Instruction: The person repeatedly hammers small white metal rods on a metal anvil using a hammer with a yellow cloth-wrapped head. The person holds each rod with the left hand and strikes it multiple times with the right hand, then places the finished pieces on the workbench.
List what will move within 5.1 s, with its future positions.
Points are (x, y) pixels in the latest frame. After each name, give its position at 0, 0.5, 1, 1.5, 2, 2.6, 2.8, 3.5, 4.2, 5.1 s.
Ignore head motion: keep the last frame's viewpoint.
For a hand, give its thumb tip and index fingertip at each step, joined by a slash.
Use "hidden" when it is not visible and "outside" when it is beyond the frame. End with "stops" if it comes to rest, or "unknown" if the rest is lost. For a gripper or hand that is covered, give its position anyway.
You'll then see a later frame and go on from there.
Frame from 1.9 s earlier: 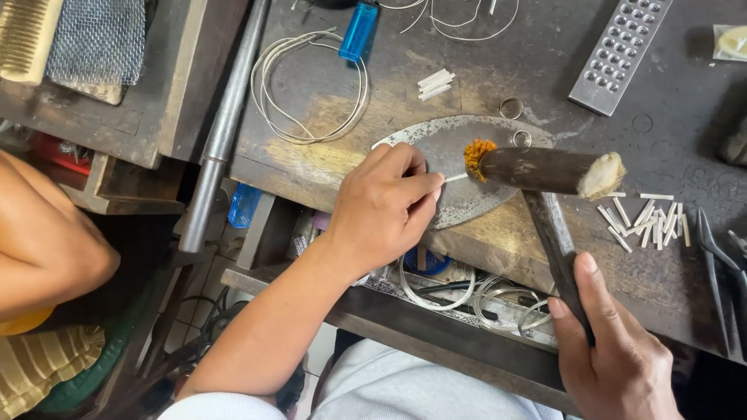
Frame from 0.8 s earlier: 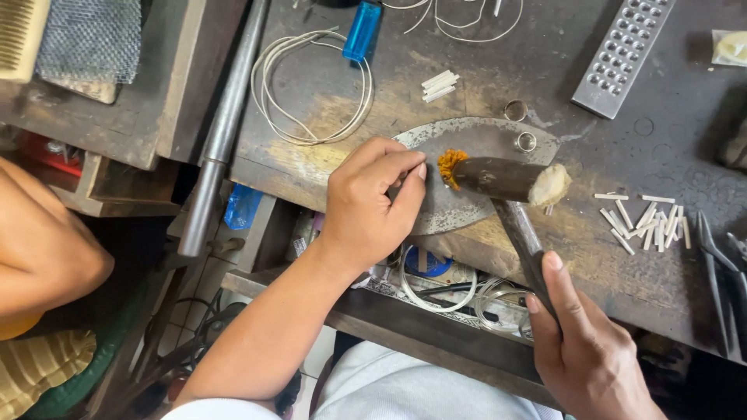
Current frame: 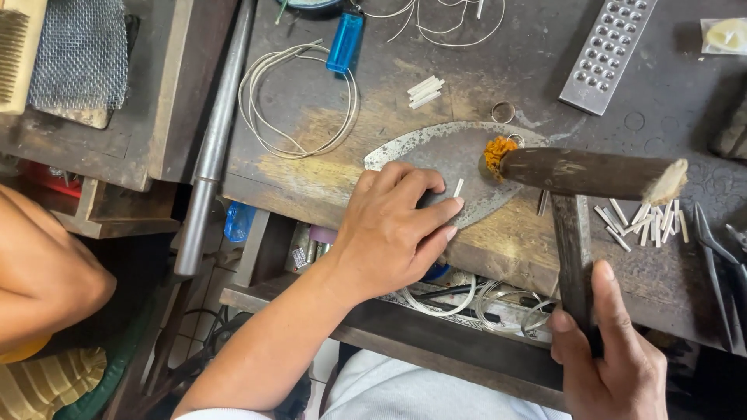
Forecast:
wooden hammer with yellow cloth-wrapped head: (568, 196) (500, 194) (498, 210) (549, 200) (522, 124) (515, 121) (559, 109) (551, 121) (501, 199) (538, 200)
small white metal rod: (458, 189) (443, 199) (443, 199) (459, 182) (477, 220) (499, 264) (508, 282) (447, 194) hidden (444, 198)
left hand: (452, 227)/(454, 207) (424, 190)/(428, 184) (418, 185)/(421, 173) (449, 219)/(455, 197) (477, 245)/(476, 239) (508, 290)/(515, 284) (494, 284)/(495, 290) (424, 201)/(432, 204) (425, 196)/(418, 207) (420, 204)/(427, 206)
right hand: (560, 327)/(603, 267) (526, 309)/(544, 262) (529, 323)/(543, 275) (558, 321)/(594, 277) (533, 279)/(564, 203) (507, 286)/(554, 193) (518, 285)/(590, 190) (553, 274)/(601, 207) (547, 314)/(563, 262) (567, 314)/(595, 273)

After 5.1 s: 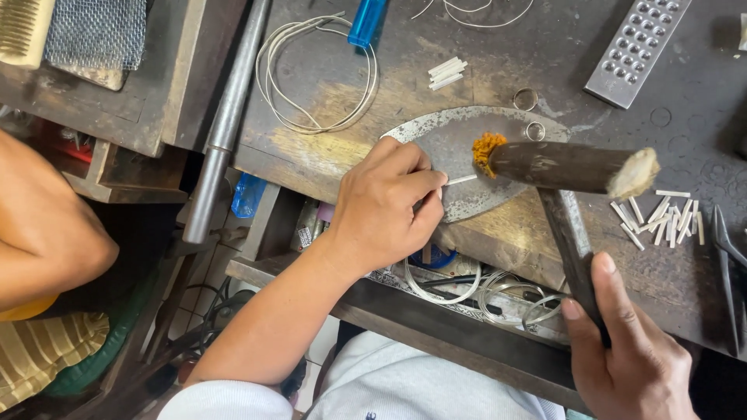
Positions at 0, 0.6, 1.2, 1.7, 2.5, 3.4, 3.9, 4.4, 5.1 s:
wooden hammer with yellow cloth-wrapped head: (554, 190) (534, 200) (499, 204) (522, 202) (558, 189) (522, 192) (498, 194) (628, 165) (715, 129)
small white metal rod: (461, 180) (451, 180) (451, 180) (451, 180) (474, 188) (456, 178) (469, 175) (482, 173) hidden
left hand: (435, 184)/(441, 187) (409, 156)/(418, 147) (405, 152)/(416, 146) (418, 165)/(428, 161) (461, 195)/(458, 196) (420, 151)/(428, 146) (418, 150)/(425, 146) (467, 198)/(468, 183) (457, 168)/(453, 167)
right hand: (574, 307)/(607, 266) (558, 310)/(584, 268) (538, 309)/(554, 264) (550, 309)/(574, 268) (571, 313)/(609, 264) (551, 301)/(573, 256) (539, 311)/(555, 251) (610, 295)/(679, 254) (658, 275)/(727, 207)

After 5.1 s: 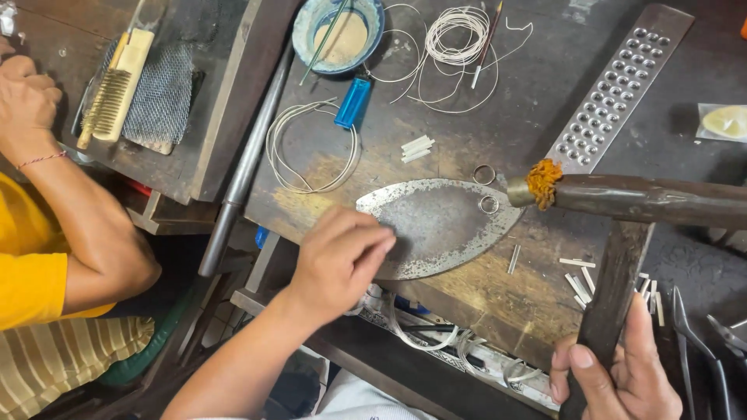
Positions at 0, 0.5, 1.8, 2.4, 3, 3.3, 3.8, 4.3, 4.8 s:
wooden hammer with yellow cloth-wrapped head: (630, 224) (632, 227) (484, 332) (646, 283) (497, 265) (474, 253) (468, 251) (441, 273) (506, 259)
small white metal rod: hidden hidden hidden (415, 250) (384, 248) (384, 248) (384, 248) (400, 258) (417, 269)
left hand: (393, 241)/(392, 240) (425, 161)/(428, 156) (537, 273)/(530, 271) (396, 263)/(397, 249) (348, 249)/(354, 242) (346, 248)/(353, 241) (348, 248)/(355, 242) (362, 255)/(366, 242) (406, 295)/(402, 270)
right hand: (578, 354)/(639, 298) (581, 355)/(645, 292) outside/(594, 384) (578, 386)/(648, 362) (501, 377)/(529, 342) (484, 363)/(504, 324) (482, 361)/(502, 320) (468, 371)/(479, 331) (506, 376)/(541, 340)

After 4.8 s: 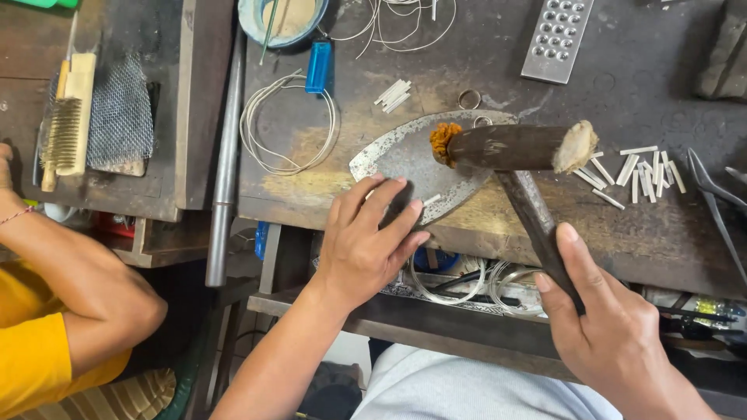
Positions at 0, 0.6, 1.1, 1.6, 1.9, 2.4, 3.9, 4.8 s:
wooden hammer with yellow cloth-wrapped head: (514, 173) (537, 172) (483, 186) (486, 186) (475, 199) (487, 189) (472, 180) (498, 185)
small white metal rod: (431, 201) (410, 186) (387, 195) stops
left hand: (427, 231)/(415, 209) (396, 187)/(397, 178) (377, 185)/(382, 180) (368, 181)/(372, 178) (363, 180)/(367, 179) (378, 188)/(377, 185) (361, 179)/(369, 180) (367, 186)/(368, 189)
right hand: (547, 287)/(572, 237) (562, 287)/(595, 238) (524, 287)/(535, 240) (528, 292)/(539, 240) (519, 293)/(523, 248) (525, 293)/(540, 241) (519, 283)/(525, 230) (529, 297)/(550, 245)

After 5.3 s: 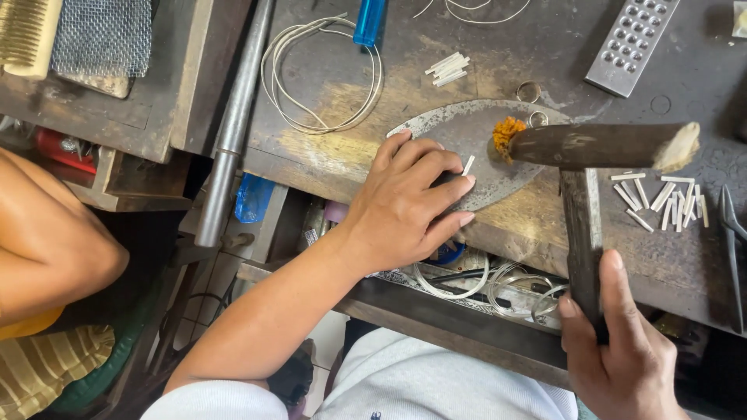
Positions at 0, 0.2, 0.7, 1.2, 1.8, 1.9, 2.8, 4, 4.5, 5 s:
wooden hammer with yellow cloth-wrapped head: (579, 171) (590, 172) (561, 171) (527, 182) (529, 194) (527, 201) (607, 59) (579, 64) (540, 164) (525, 192)
small white metal rod: (468, 167) (468, 174) (468, 174) (468, 174) (468, 174) (471, 176) (506, 205) (520, 244) (477, 180) hidden
left hand: (470, 213)/(466, 188) (462, 190)/(448, 179) (452, 176)/(445, 173) (443, 163)/(435, 172) (435, 161)/(434, 172) (436, 161)/(434, 172) (487, 215)/(478, 221) (489, 240)/(483, 249) (444, 180)/(445, 195) (445, 181)/(437, 197)
right hand: (572, 310)/(616, 260) (575, 310)/(623, 263) (558, 297)/(602, 260) (540, 298)/(570, 255) (545, 313)/(571, 268) (546, 318)/(576, 273) (586, 240)/(651, 160) (523, 245)/(608, 162) (583, 298)/(606, 247) (569, 313)/(583, 266)

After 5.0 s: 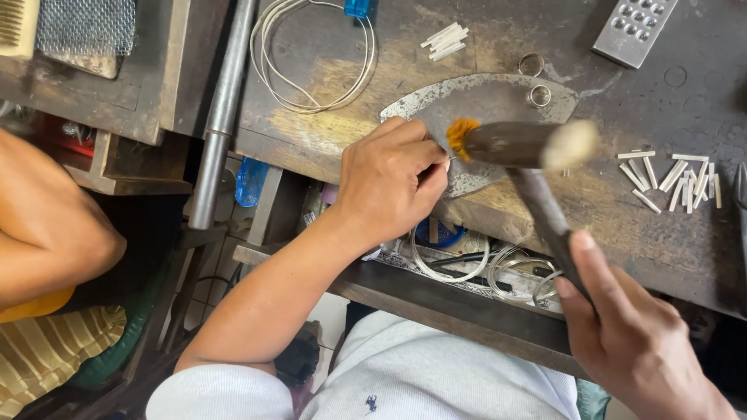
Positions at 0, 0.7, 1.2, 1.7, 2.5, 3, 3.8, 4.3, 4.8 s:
wooden hammer with yellow cloth-wrapped head: (525, 169) (530, 165) (431, 79) (500, 68) (614, 5) (521, 161) (528, 165) (582, 150) (559, 158)
left hand: (440, 157)/(432, 174) (441, 156)/(434, 173) (465, 198)/(463, 209) (469, 203)/(481, 189) (470, 202)/(471, 205) (439, 146)/(432, 159) (435, 146)/(428, 162) (436, 145)/(431, 162) (453, 173)/(453, 173)
right hand: (567, 293)/(583, 245) (568, 288)/(588, 239) (476, 228)/(515, 176) (500, 214)/(566, 177) (512, 213)/(617, 136) (555, 280)/(580, 238) (556, 284)/(583, 239) (579, 281)/(628, 239) (565, 284)/(606, 242)

